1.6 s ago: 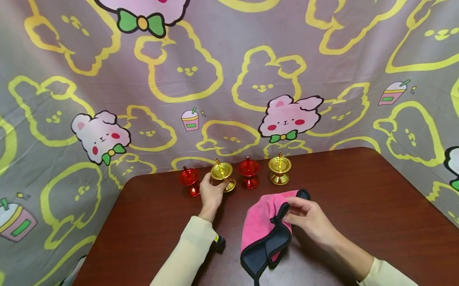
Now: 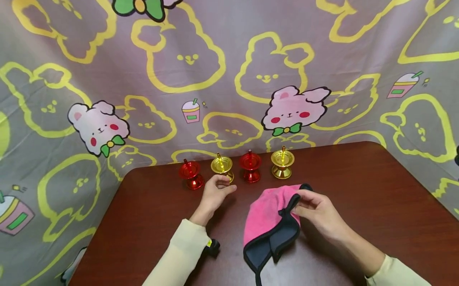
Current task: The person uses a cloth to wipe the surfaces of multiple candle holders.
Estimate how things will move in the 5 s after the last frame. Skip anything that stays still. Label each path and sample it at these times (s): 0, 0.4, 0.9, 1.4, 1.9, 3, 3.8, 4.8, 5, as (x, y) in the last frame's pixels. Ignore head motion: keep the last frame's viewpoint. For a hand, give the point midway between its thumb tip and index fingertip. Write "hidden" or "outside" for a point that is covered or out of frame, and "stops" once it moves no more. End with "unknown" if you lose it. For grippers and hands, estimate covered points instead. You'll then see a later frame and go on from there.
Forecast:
red candle holder: (251, 167) (251, 167) (251, 167) (251, 167) (251, 175) (257, 212) (260, 219) stops
pink and black cloth: (272, 223) (278, 221) (282, 222) (284, 223) (283, 223) (277, 221) (278, 223) stops
left hand: (231, 183) (247, 176) (252, 170) (253, 169) (252, 177) (259, 211) (263, 217) stops
right hand: (289, 203) (298, 199) (304, 202) (307, 205) (306, 203) (281, 195) (270, 207) (269, 211) (266, 211)

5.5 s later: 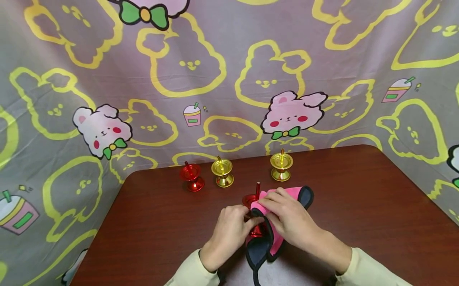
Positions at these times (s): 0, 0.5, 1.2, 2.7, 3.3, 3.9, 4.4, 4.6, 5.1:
red candle holder: (256, 215) (266, 215) (263, 217) (257, 215) (263, 217) (262, 218) (259, 215) stops
right hand: (261, 210) (273, 203) (271, 206) (264, 207) (271, 205) (272, 208) (268, 208) (266, 208) (263, 209)

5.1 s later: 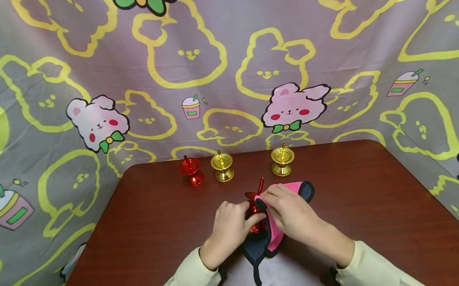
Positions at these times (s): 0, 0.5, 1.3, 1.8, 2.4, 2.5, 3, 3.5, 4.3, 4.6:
red candle holder: (256, 210) (262, 212) (262, 212) (258, 212) (257, 212) (257, 212) (254, 208) (248, 196) (256, 200) (256, 200)
left hand: (259, 217) (261, 214) (264, 216) (263, 216) (259, 221) (258, 220) (257, 215) (253, 200) stops
right hand: (263, 205) (269, 200) (269, 204) (268, 204) (264, 207) (264, 207) (261, 201) (273, 189) (271, 197) (269, 202)

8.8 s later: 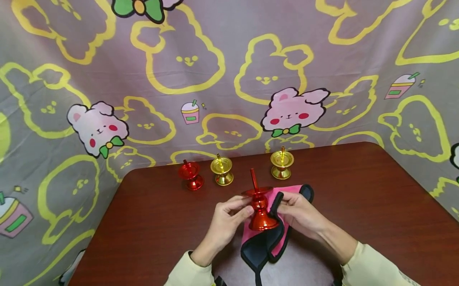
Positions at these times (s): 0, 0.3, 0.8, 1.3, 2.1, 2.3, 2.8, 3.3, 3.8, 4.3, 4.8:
right hand: (271, 206) (270, 206) (267, 208) (263, 204) (270, 205) (270, 207) (267, 206) (265, 204) (259, 203) (270, 203) (269, 209)

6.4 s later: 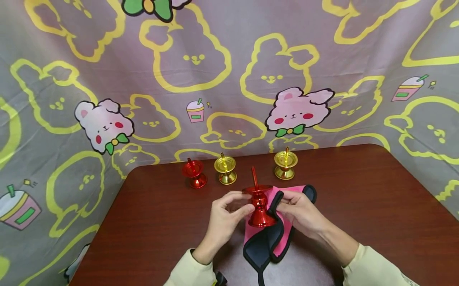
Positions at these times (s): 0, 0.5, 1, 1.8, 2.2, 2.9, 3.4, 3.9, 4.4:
red candle holder: (260, 202) (260, 206) (259, 204) (256, 202) (258, 197) (264, 192) (256, 180) (257, 172) (256, 169)
pink and black cloth: (274, 224) (275, 225) (274, 224) (274, 223) (274, 224) (274, 224) (300, 223) (329, 228) (329, 229)
left hand: (253, 204) (257, 207) (257, 204) (257, 205) (259, 199) (264, 193) (257, 182) (258, 173) (256, 171)
right hand: (272, 204) (272, 209) (269, 206) (262, 204) (267, 199) (281, 195) (321, 195) (354, 196) (358, 200)

